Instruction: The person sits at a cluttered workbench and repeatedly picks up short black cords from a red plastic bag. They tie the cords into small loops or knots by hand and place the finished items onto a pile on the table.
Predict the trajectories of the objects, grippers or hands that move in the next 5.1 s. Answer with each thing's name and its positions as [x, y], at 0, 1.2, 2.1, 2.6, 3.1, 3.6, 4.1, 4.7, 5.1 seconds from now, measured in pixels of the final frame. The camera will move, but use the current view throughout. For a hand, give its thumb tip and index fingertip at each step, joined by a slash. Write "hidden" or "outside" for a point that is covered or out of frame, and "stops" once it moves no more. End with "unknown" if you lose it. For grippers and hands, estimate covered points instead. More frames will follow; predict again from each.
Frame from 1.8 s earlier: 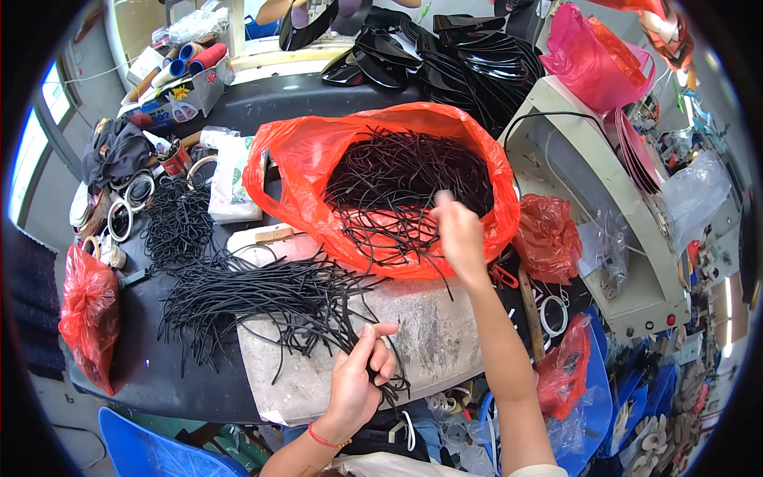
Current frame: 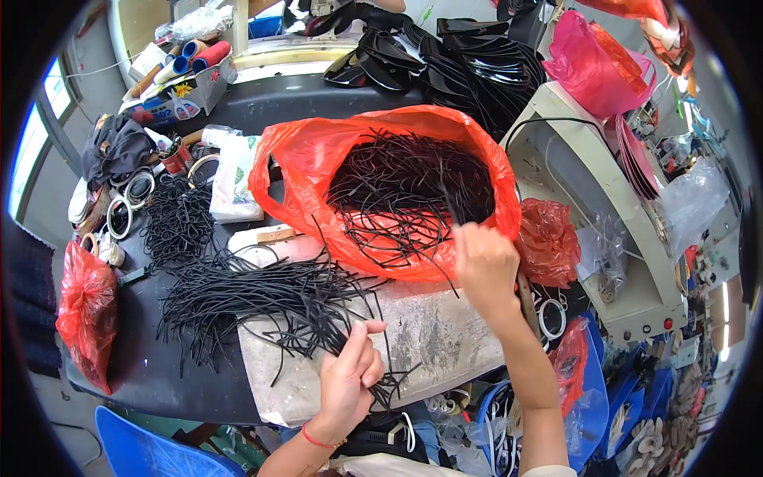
bundle of black cords: [339, 343] [345, 333] [366, 341] [296, 357] [322, 341] [306, 349] [344, 334] [298, 345] [326, 335]
left hand: [345, 323]/[374, 327] [367, 324]/[386, 325] [388, 335]/[405, 346] [304, 333]/[323, 331] [348, 327]/[371, 339] [314, 338]/[344, 344] [365, 325]/[387, 327] [306, 326]/[337, 335] [342, 325]/[364, 316]
right hand: [453, 237]/[463, 248] [429, 269]/[442, 282] [386, 404]/[401, 407] [447, 259]/[452, 259] [414, 323]/[412, 316] [450, 210]/[451, 211] [394, 366]/[397, 355] [408, 237]/[411, 234] [392, 368]/[385, 359]

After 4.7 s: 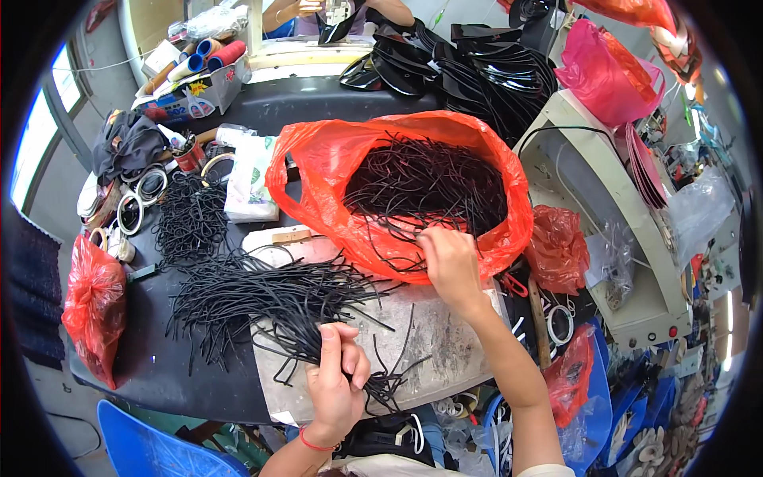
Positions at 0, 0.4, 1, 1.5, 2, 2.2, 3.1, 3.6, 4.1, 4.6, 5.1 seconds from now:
bundle of black cords: [315, 345] [342, 336] [302, 356] [370, 345] [325, 360] [310, 355] [305, 345] [318, 340] [318, 341] [315, 344] [340, 344]
left hand: [323, 326]/[353, 335] [359, 325]/[379, 317] [310, 335]/[335, 331] [385, 334]/[413, 330] [344, 342]/[377, 341] [307, 330]/[340, 326] [297, 324]/[330, 331] [328, 321]/[351, 335] [334, 320]/[364, 319] [324, 323]/[356, 323] [358, 319]/[374, 301]
right hand: [423, 240]/[426, 238] [406, 369]/[400, 360] [433, 257]/[433, 248] [488, 290]/[480, 281] [437, 369]/[435, 360] [418, 269]/[418, 257] [401, 357]/[400, 348] [418, 234]/[425, 232] [411, 347]/[411, 344] [430, 245]/[430, 243] [409, 313]/[405, 297]

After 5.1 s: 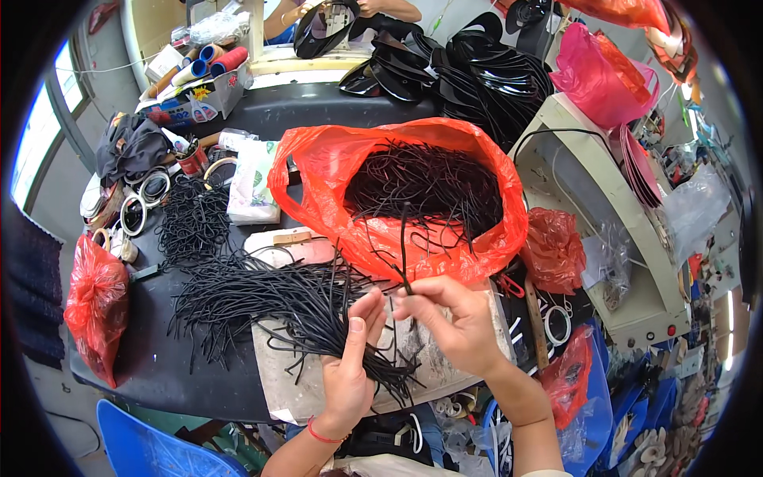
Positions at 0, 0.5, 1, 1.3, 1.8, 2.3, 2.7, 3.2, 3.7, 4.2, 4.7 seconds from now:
bundle of black cords: [341, 341] [299, 337] [310, 338] [322, 338] [322, 340] [322, 339] [322, 342] [332, 334] [343, 341] [297, 345] [351, 339]
left hand: [358, 316]/[374, 300] [296, 319]/[322, 312] [313, 320]/[339, 315] [327, 320]/[348, 313] [333, 324]/[356, 332] [330, 318]/[351, 312] [333, 329]/[355, 331] [353, 322]/[358, 324] [344, 322]/[369, 315] [285, 322]/[312, 337] [352, 314]/[378, 309]
right hand: [408, 311]/[404, 295] [476, 213]/[485, 209] [490, 216]/[493, 212] [478, 240]/[480, 233] [418, 249]/[414, 240] [469, 243]/[472, 233] [393, 274]/[392, 265] [472, 253]/[471, 252] [401, 369]/[403, 360] [484, 227]/[487, 224] [397, 359]/[404, 355]

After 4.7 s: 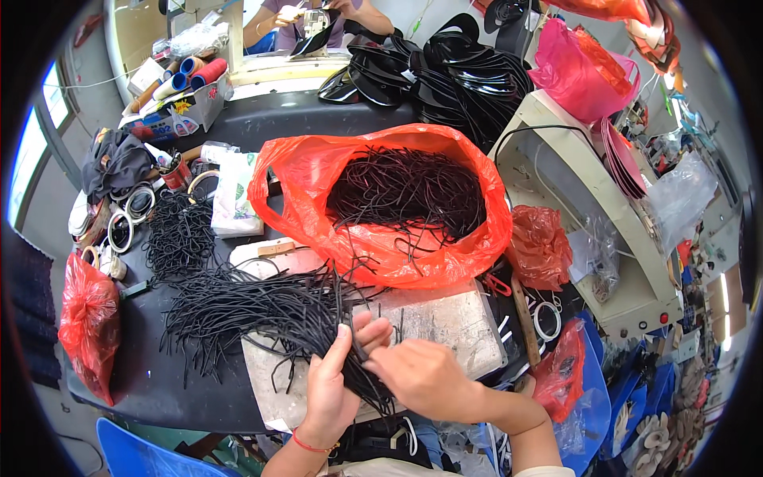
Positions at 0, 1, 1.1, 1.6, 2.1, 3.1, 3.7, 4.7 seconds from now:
bundle of black cords: [333, 348] [303, 353] [301, 352] [324, 345] [226, 368] [275, 308] hidden hidden
left hand: [332, 324]/[358, 317] [308, 333]/[329, 336] [307, 332]/[329, 336] [324, 323]/[351, 318] [214, 348]/[245, 342] [268, 337]/[254, 296] [393, 335]/[405, 322] [362, 294]/[383, 304]
right hand: [380, 365]/[386, 361] [432, 196]/[440, 204] [445, 196]/[450, 203] [391, 315]/[389, 304] [312, 408]/[311, 318] [430, 217]/[434, 218] [433, 221]/[435, 222] [449, 238]/[456, 240]

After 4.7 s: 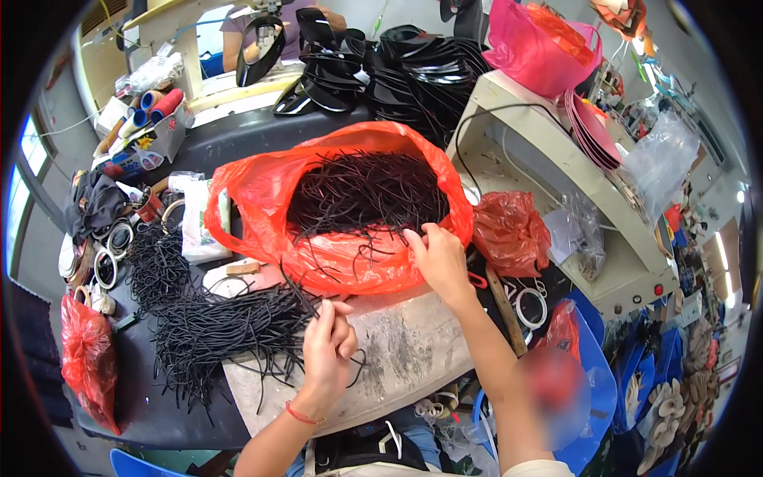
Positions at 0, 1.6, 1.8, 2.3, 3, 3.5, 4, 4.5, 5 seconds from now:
bundle of black cords: [321, 320] [321, 322] [318, 320] [329, 322] [318, 321] [239, 325] [269, 315] [294, 315] [318, 319]
left hand: [322, 305]/[344, 313] [327, 309]/[350, 319] [326, 309]/[351, 317] [330, 308]/[353, 306] [315, 305]/[344, 300] [224, 316]/[250, 313] [276, 305]/[297, 310] [298, 305]/[319, 311] [327, 308]/[348, 306]
right hand: [410, 238]/[418, 239] [390, 230]/[401, 232] [389, 226]/[396, 229] [368, 354]/[373, 351] [360, 292]/[370, 291] [347, 271]/[353, 265] [370, 221]/[375, 223] [384, 260]/[384, 259] [363, 368]/[361, 359]

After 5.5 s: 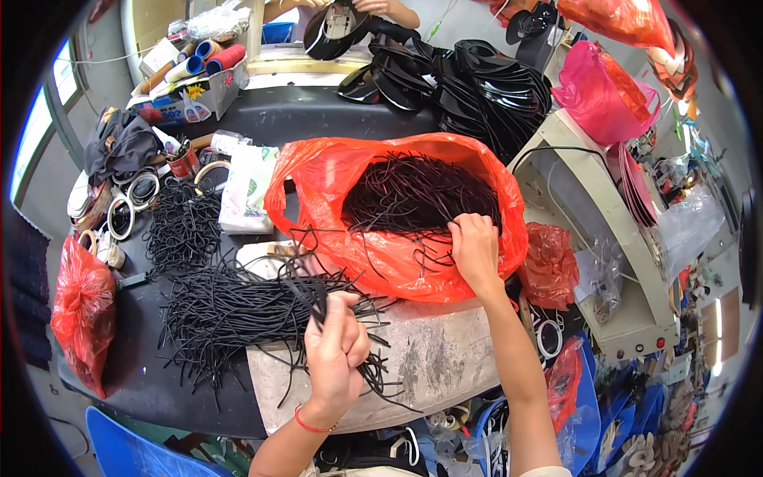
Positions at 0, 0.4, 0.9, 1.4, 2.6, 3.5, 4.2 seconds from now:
bundle of black cords: [322, 309] [352, 314] [296, 310] [340, 308] [338, 312] [314, 313] [352, 317]
left hand: [330, 299]/[356, 304] [361, 301]/[385, 295] [303, 300]/[330, 314] [354, 303]/[373, 314] [352, 303]/[373, 311] [325, 302]/[349, 301] [357, 300]/[380, 291]
right hand: [450, 224]/[455, 223] [399, 335]/[401, 330] [443, 213]/[449, 211] [445, 230]/[453, 241] [455, 224]/[454, 227] [386, 329]/[390, 326] [414, 323]/[409, 314]

